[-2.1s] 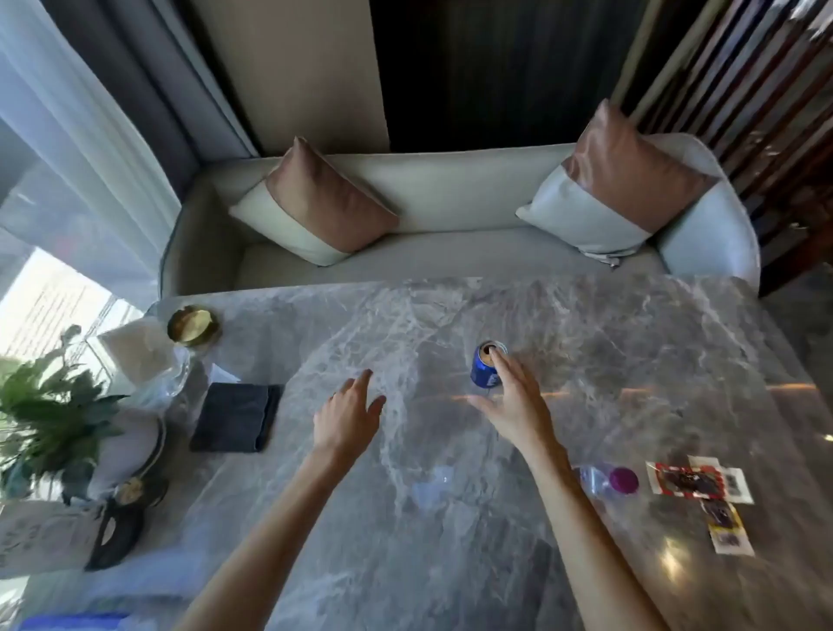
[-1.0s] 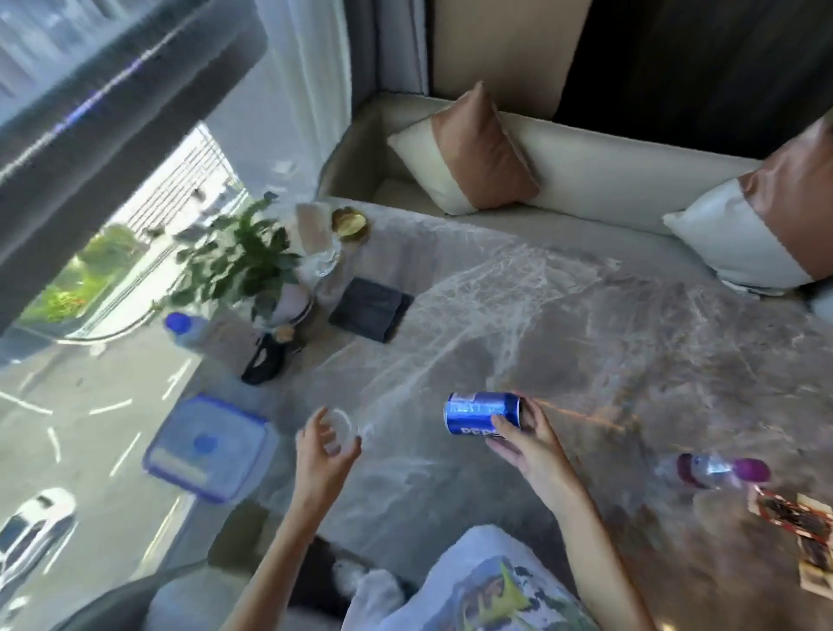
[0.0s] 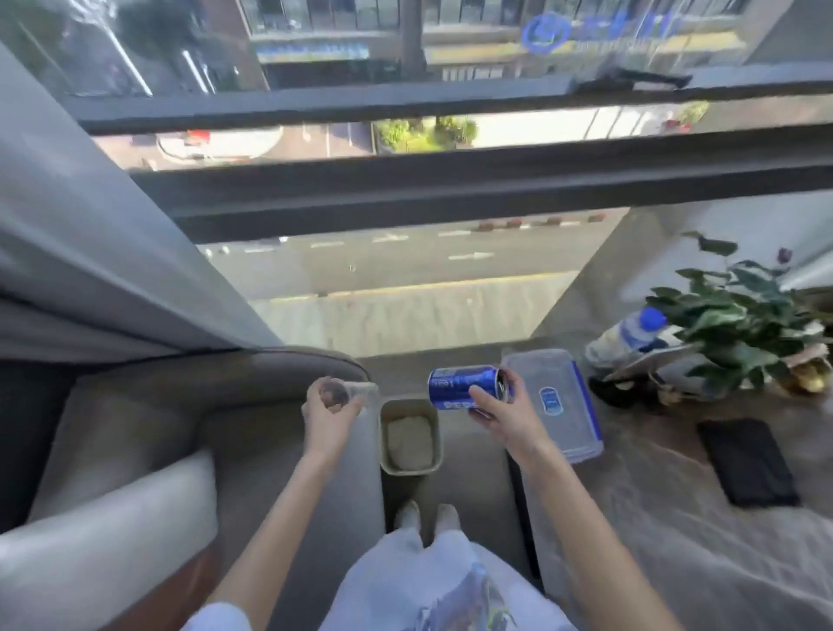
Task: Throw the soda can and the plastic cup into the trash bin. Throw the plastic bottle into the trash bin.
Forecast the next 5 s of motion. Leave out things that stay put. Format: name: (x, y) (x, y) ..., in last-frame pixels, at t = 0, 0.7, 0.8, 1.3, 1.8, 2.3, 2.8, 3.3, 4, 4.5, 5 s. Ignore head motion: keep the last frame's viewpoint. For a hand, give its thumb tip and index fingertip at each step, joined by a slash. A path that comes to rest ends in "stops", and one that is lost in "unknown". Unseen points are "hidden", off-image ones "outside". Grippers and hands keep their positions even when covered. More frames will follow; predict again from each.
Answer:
blue Pepsi can: (466, 386) (432, 436) (434, 436) (425, 445) stops
clear plastic cup: (346, 393) (399, 431) (401, 432) hidden hidden hidden hidden hidden hidden hidden hidden
clear plastic bottle with purple cap: outside outside outside outside outside outside outside outside outside (574, 462) (405, 392)
left hand: (360, 398)/(339, 381) (405, 441)/(398, 421) (405, 442)/(400, 421) (411, 464)/(408, 439) (473, 479)/(464, 460) outside outside outside outside (523, 419)/(531, 416) (346, 381)/(352, 382)
right hand: (470, 390)/(489, 368) (419, 441)/(428, 421) (425, 446)/(423, 423) (426, 459)/(433, 443) (494, 509)/(505, 492) outside outside outside outside (659, 492)/(634, 469) (446, 378)/(436, 389)

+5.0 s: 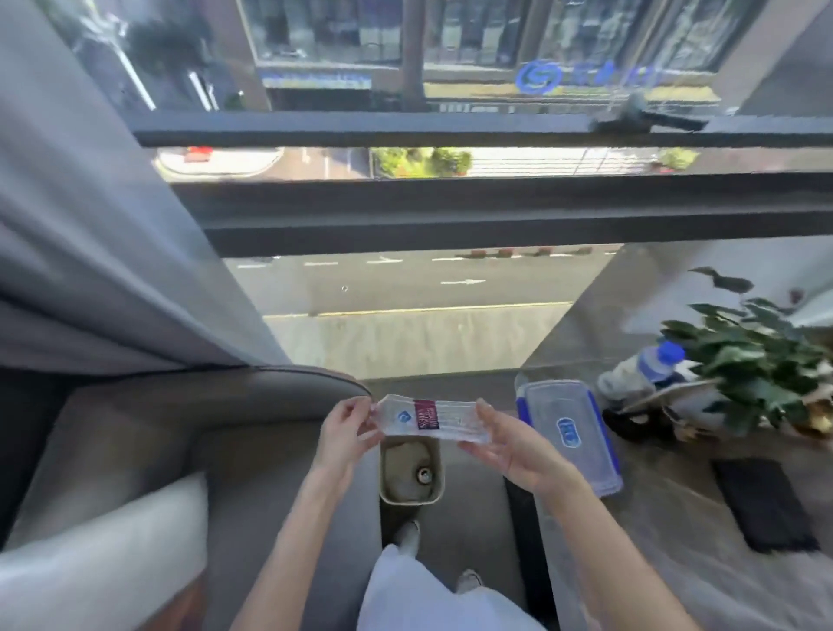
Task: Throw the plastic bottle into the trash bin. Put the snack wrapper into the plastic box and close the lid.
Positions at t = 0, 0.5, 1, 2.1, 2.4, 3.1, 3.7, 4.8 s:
clear plastic bottle with purple cap: (427, 418) (421, 464) (418, 475) (413, 481) stops
left hand: (369, 405)/(375, 405) (386, 456)/(380, 451) (401, 451)/(397, 449) (415, 481)/(414, 474) (513, 609)/(498, 589) outside outside outside
right hand: (474, 405)/(460, 416) (450, 444)/(445, 450) (437, 472)/(433, 475) (440, 495)/(447, 479) outside/(563, 608) outside outside outside

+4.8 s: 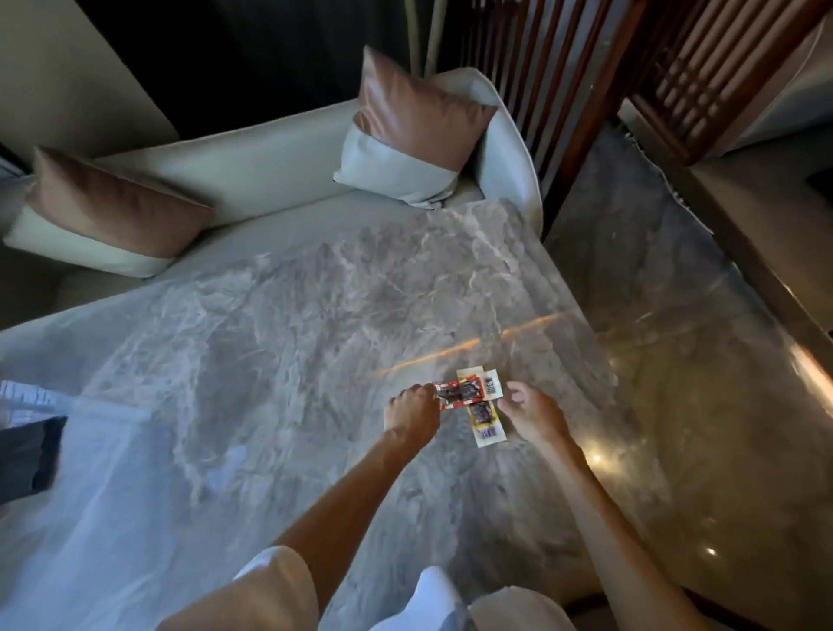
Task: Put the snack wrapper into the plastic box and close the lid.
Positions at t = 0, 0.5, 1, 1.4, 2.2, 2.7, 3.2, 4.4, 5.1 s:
clear plastic box with blue latches: outside outside outside outside outside (22, 619) (337, 513) (352, 517) (337, 513)
clear box lid with blue label: outside outside outside outside outside outside (331, 510) (343, 512) (334, 508)
left hand: (433, 399)/(434, 399) (450, 385)/(452, 373) (438, 401)/(436, 388) (247, 459)/(253, 450) outside outside (273, 504)/(276, 483) (292, 551)/(302, 553) (297, 569)/(300, 560)
right hand: (499, 401)/(506, 388) (488, 392)/(492, 399) (483, 386)/(496, 376) (313, 418)/(317, 387) outside (42, 574)/(64, 554) (391, 547)/(397, 529) (387, 498)/(398, 498) (346, 507)/(364, 472)

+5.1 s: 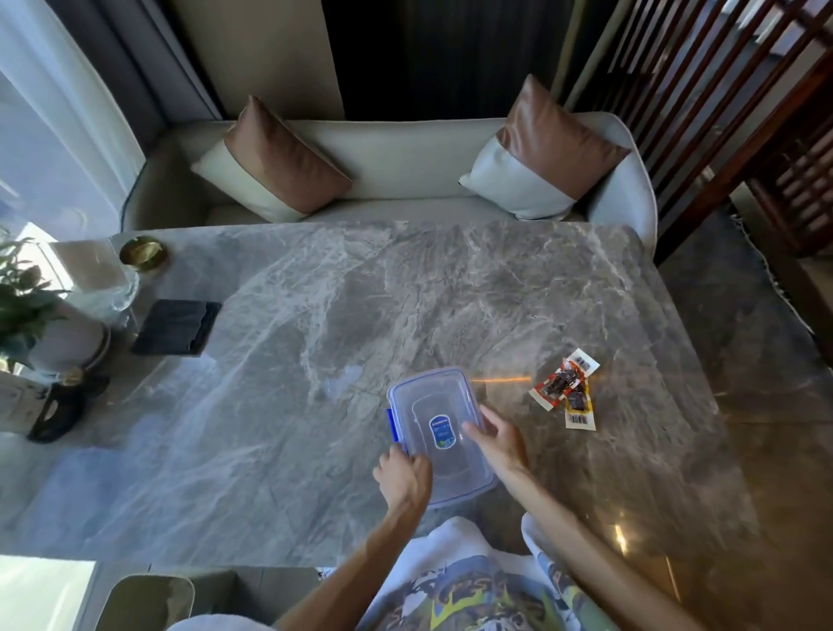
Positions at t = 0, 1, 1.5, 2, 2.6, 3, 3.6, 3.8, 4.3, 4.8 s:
red and yellow snack wrappers: (569, 386) (569, 386) (569, 386) (569, 386) (575, 386) (610, 395) (625, 425) (620, 469) (627, 481) (619, 493)
clear plastic box with blue latches: (440, 440) (418, 475) (409, 474) stops
clear box lid with blue label: (442, 432) (509, 464) (499, 460) stops
left hand: (413, 463)/(410, 461) (360, 487)/(358, 470) (364, 484)/(358, 468) (459, 391)/(468, 379) (570, 396)/(565, 394) (610, 410)/(592, 406) (587, 428)/(602, 413) (586, 462)/(592, 442) (599, 468)/(595, 466) (586, 501)/(581, 482)
right hand: (463, 427)/(477, 408) (533, 472)/(547, 456) (512, 482)/(536, 450) (610, 429)/(619, 425) (598, 397)/(594, 402) (611, 404)/(604, 403) (652, 435)/(652, 425) (653, 468)/(645, 458) (662, 469)/(663, 472) (656, 484)/(651, 479)

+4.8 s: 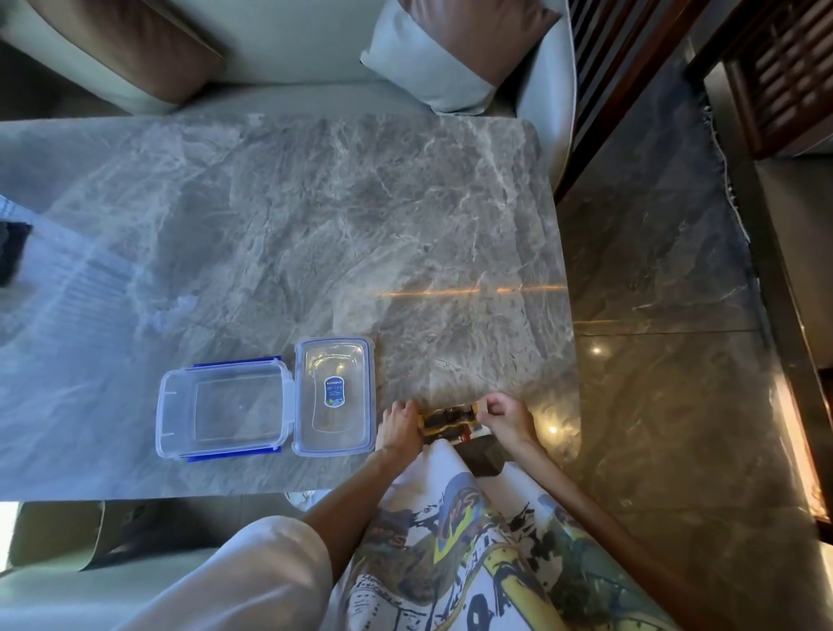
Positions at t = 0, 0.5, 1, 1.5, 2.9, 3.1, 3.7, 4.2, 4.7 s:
red and yellow snack wrappers: (450, 422) (470, 397) (455, 405) (463, 417) (312, 383) (251, 396) (259, 397) (259, 394) (263, 400)
left hand: (412, 431)/(416, 411) (429, 401)/(429, 394) (431, 423)/(432, 382) (430, 440)/(425, 398) (273, 430)/(265, 402) (186, 423)/(178, 407) (193, 414)/(203, 411) (189, 419)/(193, 412) (188, 424)/(193, 412)
right hand: (481, 414)/(480, 408) (498, 403)/(503, 390) (482, 413)/(475, 394) (487, 410)/(483, 394) (308, 357)/(310, 360) (261, 394)/(260, 392) (228, 420)/(270, 379) (242, 416)/(254, 379) (245, 414)/(271, 378)

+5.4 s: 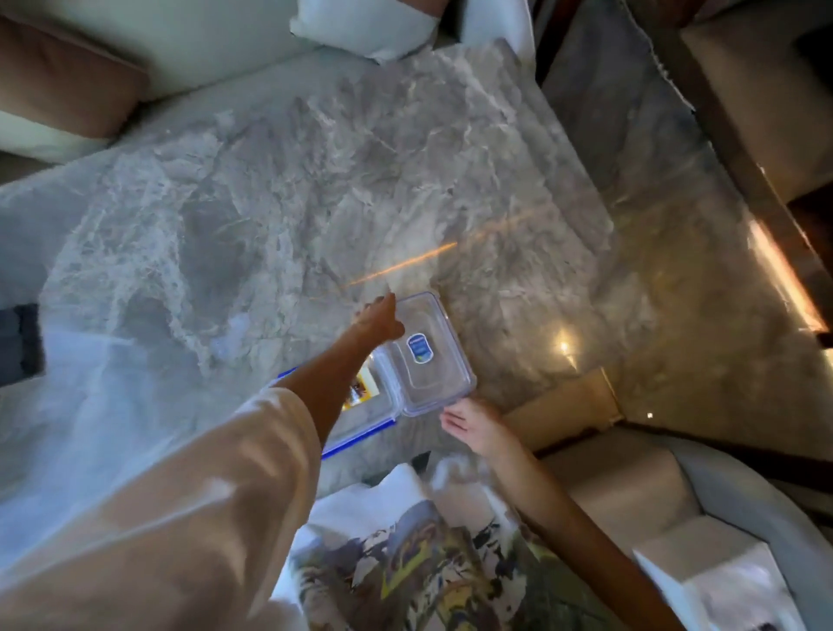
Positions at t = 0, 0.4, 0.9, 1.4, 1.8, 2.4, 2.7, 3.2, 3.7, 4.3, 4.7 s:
clear plastic box with blue latches: (345, 407) (345, 407) (345, 407) (345, 407) (345, 407) (334, 408) (334, 410) (335, 408) (329, 413) stops
clear box lid with blue label: (420, 349) (432, 325) (310, 387) (326, 400) (331, 405) (331, 404) (333, 404) (330, 404) (325, 406) stops
left hand: (393, 329)/(389, 299) (401, 299)/(389, 273) (258, 424)/(244, 426) (274, 437)/(261, 436) (279, 442)/(262, 431) (299, 394)/(300, 367) (299, 381)/(306, 357) (285, 437)/(271, 445) (291, 446)/(310, 452) (294, 447)/(253, 436) (327, 460)/(304, 406)
right hand: (446, 411)/(440, 408) (469, 393)/(475, 369) (367, 377)/(368, 344) (376, 385)/(377, 354) (380, 387)/(381, 350) (354, 417)/(330, 365) (353, 417)/(329, 365) (362, 413)/(400, 392) (361, 414)/(378, 426) (365, 418)/(406, 379) (371, 442)/(340, 398)

